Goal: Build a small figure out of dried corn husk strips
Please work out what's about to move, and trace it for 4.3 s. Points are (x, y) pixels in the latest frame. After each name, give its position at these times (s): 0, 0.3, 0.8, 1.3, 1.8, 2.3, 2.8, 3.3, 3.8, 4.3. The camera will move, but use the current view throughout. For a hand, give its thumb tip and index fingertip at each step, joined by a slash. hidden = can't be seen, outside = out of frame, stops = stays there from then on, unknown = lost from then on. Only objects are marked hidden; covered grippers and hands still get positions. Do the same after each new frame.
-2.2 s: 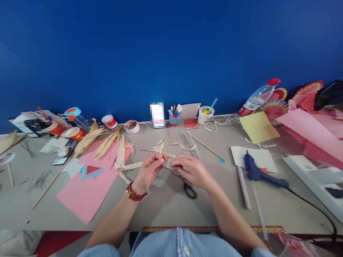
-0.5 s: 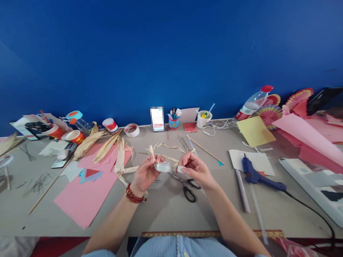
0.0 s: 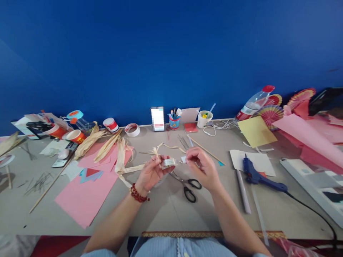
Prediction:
corn husk figure on a wire stem: (156, 154) (158, 155) (149, 151) (163, 149) (171, 151) (169, 151) (166, 151) (166, 151) (169, 147) (171, 148)
small roll of clear tape: (169, 163) (171, 165) (172, 169) (174, 170) (173, 168) (173, 168) (171, 171) (172, 171) (176, 166) (176, 168)
black-handled scissors: (185, 185) (185, 185) (185, 185) (185, 185) (185, 185) (185, 185) (186, 187) (196, 186) (212, 175) (203, 176)
left hand: (161, 160)/(159, 163) (162, 159)/(160, 163) (154, 155)/(152, 157) (162, 158)/(162, 161) (173, 159)/(171, 160) (170, 159)/(169, 161) (168, 160)/(166, 162) (168, 158)/(166, 160) (171, 155)/(169, 155) (173, 157)/(171, 158)
right hand: (189, 160)/(188, 161) (188, 158)/(187, 159) (177, 161)/(176, 161) (176, 159)/(178, 157) (177, 157)/(178, 155) (178, 163)/(176, 159) (192, 189)/(195, 185) (207, 192)/(204, 188) (221, 184)/(219, 176) (210, 185)/(209, 178)

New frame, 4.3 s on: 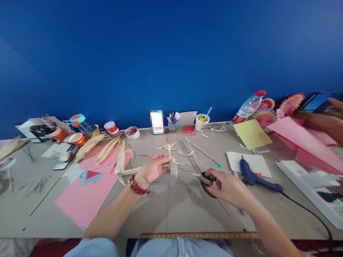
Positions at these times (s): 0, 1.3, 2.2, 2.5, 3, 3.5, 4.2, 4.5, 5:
corn husk figure on a wire stem: (169, 150) (176, 154) (177, 153) (176, 154) (171, 151) (162, 149) (166, 150) (163, 149) (159, 149)
small roll of clear tape: (174, 168) (179, 177) (178, 178) (178, 179) (172, 170) (168, 169) (169, 169) (167, 168) (167, 167)
black-handled scissors: (200, 177) (194, 175) (193, 176) (193, 177) (193, 178) (196, 186) (200, 200) stops
left hand: (171, 158)/(169, 159) (179, 163)/(176, 165) (180, 162)/(178, 165) (179, 162)/(177, 165) (173, 158)/(173, 161) (164, 155)/(162, 157) (169, 157)/(168, 159) (166, 156)/(164, 160) (162, 156)/(160, 160)
right hand: (207, 186)/(206, 179) (203, 180)/(203, 176) (199, 183)/(201, 176) (199, 181)/(204, 178) (196, 186)/(200, 174) (205, 190)/(208, 189) (174, 165)/(174, 167) (179, 160)/(182, 164) (205, 159)/(201, 157)

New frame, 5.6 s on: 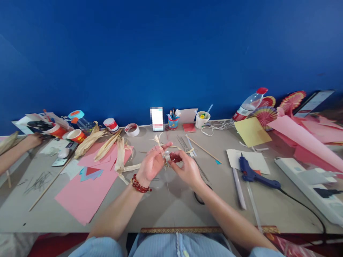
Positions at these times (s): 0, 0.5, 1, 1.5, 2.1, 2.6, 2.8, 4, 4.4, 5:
corn husk figure on a wire stem: (159, 143) (160, 145) (168, 149) (169, 149) (168, 148) (170, 153) (171, 155) (174, 155) stops
small roll of clear tape: (168, 158) (173, 156) (179, 150) (178, 152) (178, 152) (183, 160) hidden hidden hidden hidden
left hand: (162, 149)/(160, 153) (163, 153)/(161, 157) (171, 156)/(169, 159) (172, 157)/(170, 158) (170, 157)/(169, 159) (170, 163)/(168, 164) (171, 166)/(169, 168) (174, 164)/(173, 167) stops
right hand: (171, 162)/(172, 158) (175, 163)/(178, 160) (180, 160)/(180, 161) (179, 161)/(179, 162) (176, 162)/(177, 159) (178, 163)/(175, 162) (177, 167)/(174, 166) (178, 164)/(179, 167) (177, 163)/(179, 165) (177, 162)/(180, 165)

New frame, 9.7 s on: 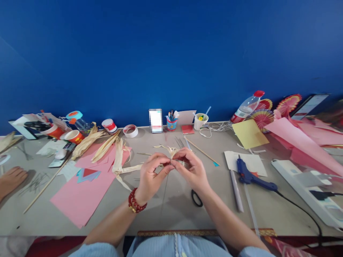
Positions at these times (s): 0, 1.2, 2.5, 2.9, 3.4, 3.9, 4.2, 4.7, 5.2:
left hand: (171, 165)/(172, 163) (168, 161)/(169, 163) (167, 161)/(169, 163) (167, 160)/(170, 162) (169, 161)/(169, 163) (168, 162)/(170, 162) (167, 161)/(168, 162) (166, 159)/(167, 162) (169, 161)/(167, 163)

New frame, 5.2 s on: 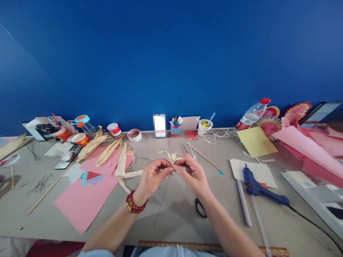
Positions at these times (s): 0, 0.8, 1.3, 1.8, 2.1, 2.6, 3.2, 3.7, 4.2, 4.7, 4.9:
left hand: (173, 168)/(171, 170) (168, 164)/(167, 166) (169, 165)/(169, 165) (170, 164)/(169, 164) (168, 163)/(168, 162) (168, 162)/(168, 161) (171, 163)/(169, 161) (170, 163)/(168, 165) (169, 161)/(169, 162) stops

